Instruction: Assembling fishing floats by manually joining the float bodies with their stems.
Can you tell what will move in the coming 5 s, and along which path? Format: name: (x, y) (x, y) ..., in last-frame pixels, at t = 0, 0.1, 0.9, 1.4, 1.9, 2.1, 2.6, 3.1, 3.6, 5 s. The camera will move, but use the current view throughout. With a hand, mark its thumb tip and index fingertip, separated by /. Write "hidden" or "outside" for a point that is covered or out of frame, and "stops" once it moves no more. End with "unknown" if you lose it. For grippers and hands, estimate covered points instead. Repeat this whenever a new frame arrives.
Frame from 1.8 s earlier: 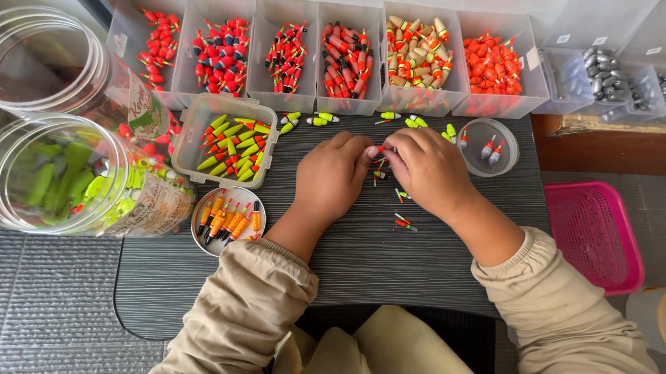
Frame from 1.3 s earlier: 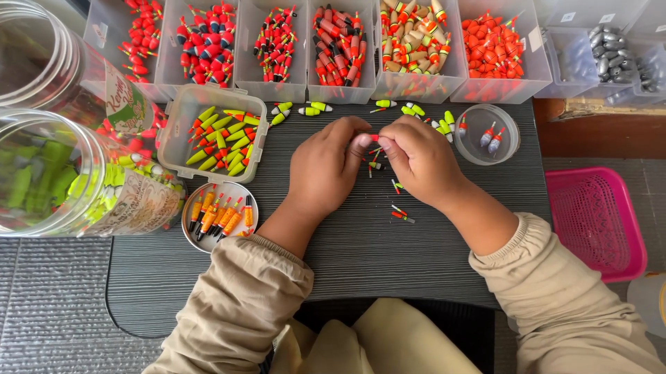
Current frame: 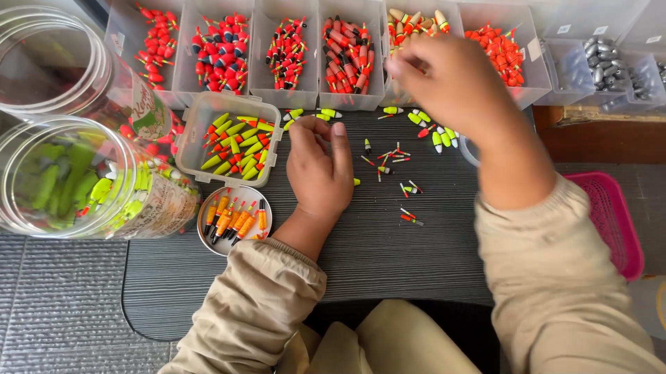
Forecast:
small red float: (424, 133) (424, 133) (393, 161) (393, 157) (392, 150) (375, 125) hidden hidden hidden hidden
left hand: (339, 129)/(326, 132) (344, 130)/(333, 132) (389, 152)/(382, 158) (391, 155)/(384, 152) (384, 151)/(378, 152) (369, 135)/(367, 137) (380, 168)/(369, 162) (393, 196)/(381, 194) (394, 169)/(387, 152) (379, 136)/(371, 151)
right hand: (393, 73)/(402, 76) (430, 118)/(430, 116) (402, 160)/(398, 156) (403, 155)/(399, 155) (398, 152)/(394, 157) (389, 132)/(385, 142) (215, 5)/(227, 11) (294, 128)/(297, 119) (395, 153)/(396, 140) (398, 146)/(392, 144)

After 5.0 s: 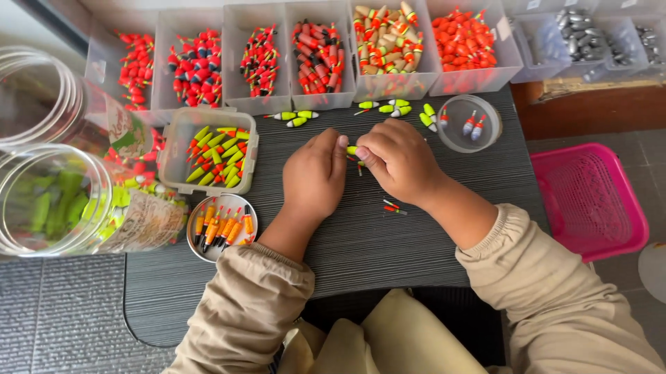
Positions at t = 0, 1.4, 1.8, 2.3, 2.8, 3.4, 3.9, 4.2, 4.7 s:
yellow and white float: hidden (349, 109) (365, 124) (370, 129) (372, 124) (369, 122) hidden hidden hidden
left hand: (341, 138)/(338, 153) (354, 127)/(347, 114) (365, 132)/(367, 122) (369, 134)/(370, 127) (362, 128)/(365, 124) (365, 134)/(364, 116) (44, 195)/outside (211, 180)/(179, 153) (362, 119)/(365, 107)
right hand: (362, 145)/(357, 143) (377, 142)/(379, 143) (389, 119)/(384, 111) (377, 123)/(377, 118) (384, 120)/(381, 113) (383, 121)/(379, 102) (386, 155)/(382, 149) (387, 154)/(387, 150) (413, 103)/(410, 93)

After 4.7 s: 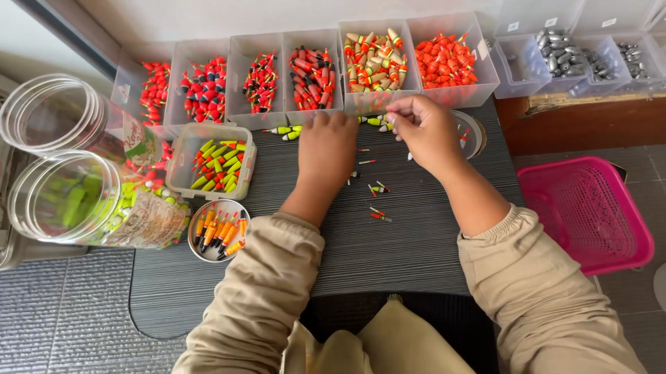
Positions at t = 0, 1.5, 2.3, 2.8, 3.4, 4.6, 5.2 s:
yellow and white float: hidden (360, 120) (365, 121) (369, 133) hidden hidden hidden
left hand: (348, 136)/(349, 124) (345, 123)/(351, 119) (360, 123)/(373, 136) (360, 127)/(366, 139) (9, 203)/outside (278, 204)/(272, 199) (271, 197)/(268, 190)
right hand: (391, 120)/(388, 111) (372, 119)/(374, 117) (378, 122)/(379, 119) (374, 127)/(375, 126) (270, 157)/(258, 140) (262, 147)/(261, 137) (274, 160)/(280, 156)

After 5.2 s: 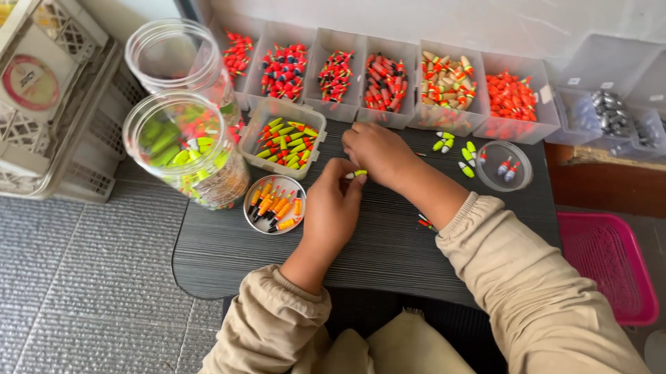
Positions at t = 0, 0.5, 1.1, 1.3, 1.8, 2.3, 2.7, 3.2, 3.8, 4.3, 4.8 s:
yellow and white float: (358, 173) (420, 160) (418, 161) (414, 161) (417, 164) (414, 159) (239, 113) hidden hidden hidden hidden
left hand: (361, 179)/(357, 173) (411, 153)/(425, 164) (411, 155)/(416, 163) (418, 160)/(416, 159) (419, 170)/(415, 158) (420, 161)/(421, 148) (235, 124)/(248, 92) (262, 128)/(262, 99) (396, 174)/(396, 173) (378, 149)/(375, 139) (398, 127)/(399, 116)
right hand: (350, 150)/(354, 148) (437, 155)/(433, 150) (426, 158)/(426, 158) (426, 157)/(423, 157) (427, 159)/(426, 157) (432, 154)/(424, 145) (421, 164)/(409, 152) (419, 161)/(419, 156) (444, 153)/(444, 147) (437, 160)/(434, 152) (434, 125)/(441, 104)

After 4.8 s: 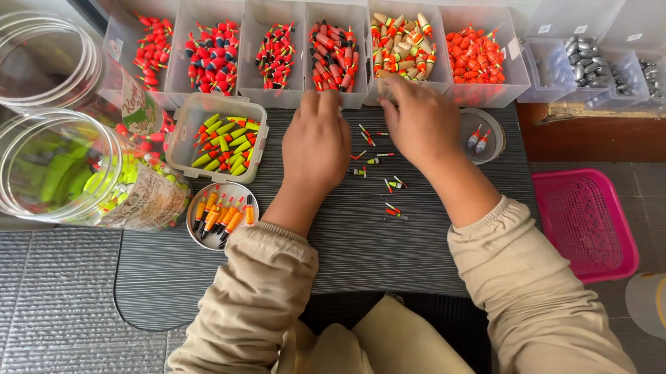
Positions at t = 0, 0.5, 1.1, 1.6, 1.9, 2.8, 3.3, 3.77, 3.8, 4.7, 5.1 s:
clear bin of tan floats: (407, 52) (409, 40) (409, 45) (412, 41) (416, 42) outside (441, 43) (453, 32) (453, 33) (421, 80) (421, 80)
clear bin of orange floats: (481, 58) (481, 58) (484, 51) (488, 46) (483, 53) outside (524, 49) (542, 33) (543, 36) (492, 85) (492, 85)
yellow and white float: hidden hidden hidden hidden hidden (370, 51) hidden hidden hidden hidden (325, 125)
yellow and white float: hidden hidden hidden hidden hidden hidden hidden (467, 197) (467, 201) (467, 201) (436, 189)
left hand: (338, 117)/(337, 103) (375, 80)/(378, 56) (373, 72)/(376, 68) (375, 72)/(376, 68) (383, 69)/(379, 80) (397, 39)/(376, 58) (391, 87)/(376, 111) (402, 74)/(384, 101) (403, 75)/(385, 102) (394, 117)/(383, 112) (335, 125)/(341, 120)
right hand: (387, 105)/(391, 80) (410, 79)/(413, 67) (345, 148)/(361, 105) (351, 158)/(360, 116) (394, 180)/(394, 150) (417, 122)/(405, 109) (375, 161)/(383, 121) (377, 179)/(379, 142) (381, 176)/(384, 141) (482, 163)/(482, 157) (439, 203)/(435, 177)

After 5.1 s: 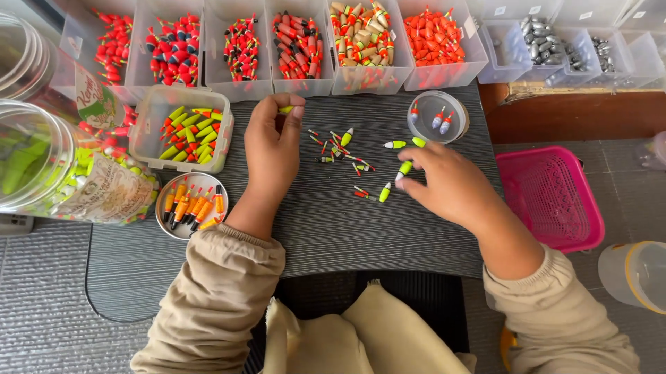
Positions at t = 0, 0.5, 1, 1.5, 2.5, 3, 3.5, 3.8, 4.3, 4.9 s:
yellow and white float: (286, 109) (316, 120) (313, 118) (319, 117) (335, 137) (340, 131) (339, 136) (341, 139) (173, 138) hidden
yellow and white float: (347, 137) (347, 137) (347, 137) (347, 137) (347, 137) (347, 137) (347, 137) (347, 137) (347, 137) (374, 101)
yellow and white float: (404, 169) hidden hidden hidden hidden hidden hidden hidden (385, 176) (385, 176)
left hand: (296, 109)/(302, 103) (309, 117)/(319, 115) (310, 116)/(318, 109) (313, 122)/(321, 111) (336, 139)/(339, 132) (333, 136)/(331, 123) (341, 144)/(335, 135) (345, 147)/(342, 129) (194, 135)/(177, 124) (292, 140)/(301, 113)
right hand: (406, 182)/(402, 157) (353, 166)/(352, 157) (348, 166)/(351, 162) (349, 164)/(352, 157) (349, 139)/(347, 134) (348, 136)/(353, 136) (345, 133)/(363, 132) (341, 135)/(361, 136) (363, 135)/(353, 123) (376, 115)/(378, 100)

